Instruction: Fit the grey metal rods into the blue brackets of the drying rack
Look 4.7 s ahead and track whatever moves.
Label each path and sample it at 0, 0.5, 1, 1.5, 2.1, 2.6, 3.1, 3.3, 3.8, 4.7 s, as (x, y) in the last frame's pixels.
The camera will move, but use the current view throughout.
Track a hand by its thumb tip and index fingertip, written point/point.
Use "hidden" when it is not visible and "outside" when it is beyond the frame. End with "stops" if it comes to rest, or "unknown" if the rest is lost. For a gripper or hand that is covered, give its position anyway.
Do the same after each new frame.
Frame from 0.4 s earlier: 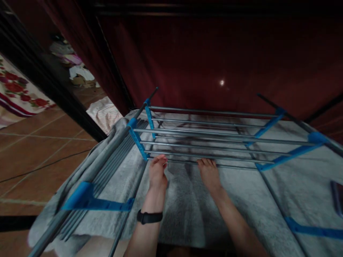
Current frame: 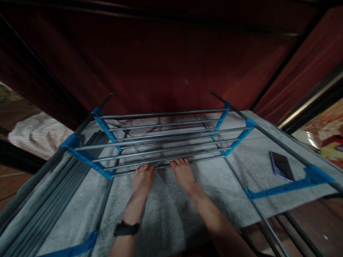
left hand: (153, 171)/(156, 166) (153, 169)/(156, 167) (155, 169)/(157, 167) (155, 169)/(157, 167) (156, 169)/(157, 167) (155, 169)/(157, 167) (155, 169)/(157, 167) (155, 169)/(157, 167) (156, 169)/(157, 167) (160, 168)/(159, 166)
right hand: (173, 167)/(170, 166) (207, 167)/(203, 167) (226, 161)/(228, 153) (225, 160)/(226, 153) stops

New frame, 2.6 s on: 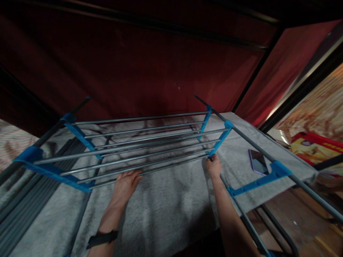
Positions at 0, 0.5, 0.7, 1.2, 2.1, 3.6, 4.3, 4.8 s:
left hand: (140, 176)/(142, 174) (140, 176)/(142, 174) (140, 176)/(142, 174) (140, 176)/(142, 174) (144, 175)/(144, 173) (147, 178)/(147, 177) (90, 192)/(83, 198) (85, 184)/(86, 181)
right hand: (209, 160)/(211, 156) (209, 160)/(210, 155) (209, 160)/(211, 155) (209, 160)/(210, 156) (208, 160)/(211, 156) (207, 160)/(211, 158) (209, 157)/(209, 157) (215, 155)/(215, 157)

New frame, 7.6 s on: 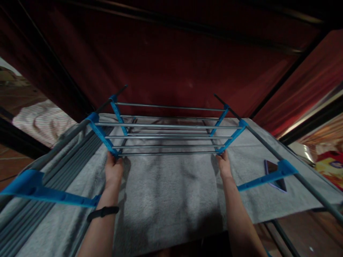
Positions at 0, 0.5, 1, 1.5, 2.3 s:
right hand: (217, 155)/(218, 147) (218, 159)/(223, 151) (223, 162)/(221, 155) (222, 162)/(221, 156) (223, 165)/(223, 162)

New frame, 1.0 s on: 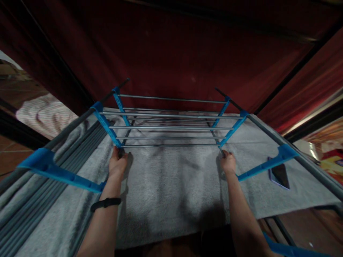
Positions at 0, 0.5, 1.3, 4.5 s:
left hand: (127, 153)/(118, 144) (125, 159)/(115, 152) (120, 167)/(119, 161) outside
right hand: (225, 158)/(223, 151) (224, 158)/(223, 152) (225, 161)/(225, 158) (200, 168)/(198, 164)

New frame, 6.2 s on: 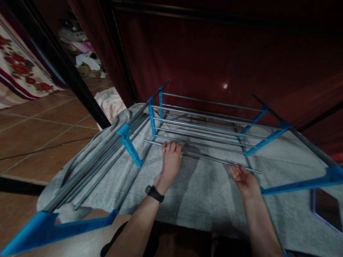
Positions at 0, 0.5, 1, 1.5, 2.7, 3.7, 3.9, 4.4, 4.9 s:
grey metal rod: (199, 156) (190, 149) (173, 132) (235, 161) (195, 156) (202, 157) (205, 158) (207, 160) (205, 161)
left hand: (178, 152)/(182, 147) (200, 152)/(200, 146) (184, 135)/(182, 118) (224, 166)/(236, 156) (191, 159)/(195, 154) (175, 156)/(176, 155) (173, 156)/(176, 155) (170, 156)/(174, 156) (173, 160)/(176, 160)
right hand: (239, 167)/(240, 164) (234, 166)/(235, 163) (221, 162)/(218, 160) (227, 161)/(229, 161) (243, 161)/(249, 162) (258, 166)/(260, 165) (259, 165)/(260, 166) (258, 168)/(260, 169) (252, 170)/(256, 166)

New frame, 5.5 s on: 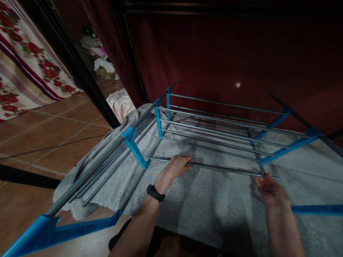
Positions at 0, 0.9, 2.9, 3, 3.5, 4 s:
grey metal rod: (211, 167) (202, 160) (207, 158) (207, 158) (202, 157) (208, 158)
left hand: (190, 168)/(191, 166) (181, 157)/(185, 157) (161, 142)/(160, 142) (161, 142)/(161, 142) (172, 146)/(173, 144) (187, 152)/(187, 151)
right hand: (265, 178)/(268, 175) (270, 172)/(274, 174) unknown

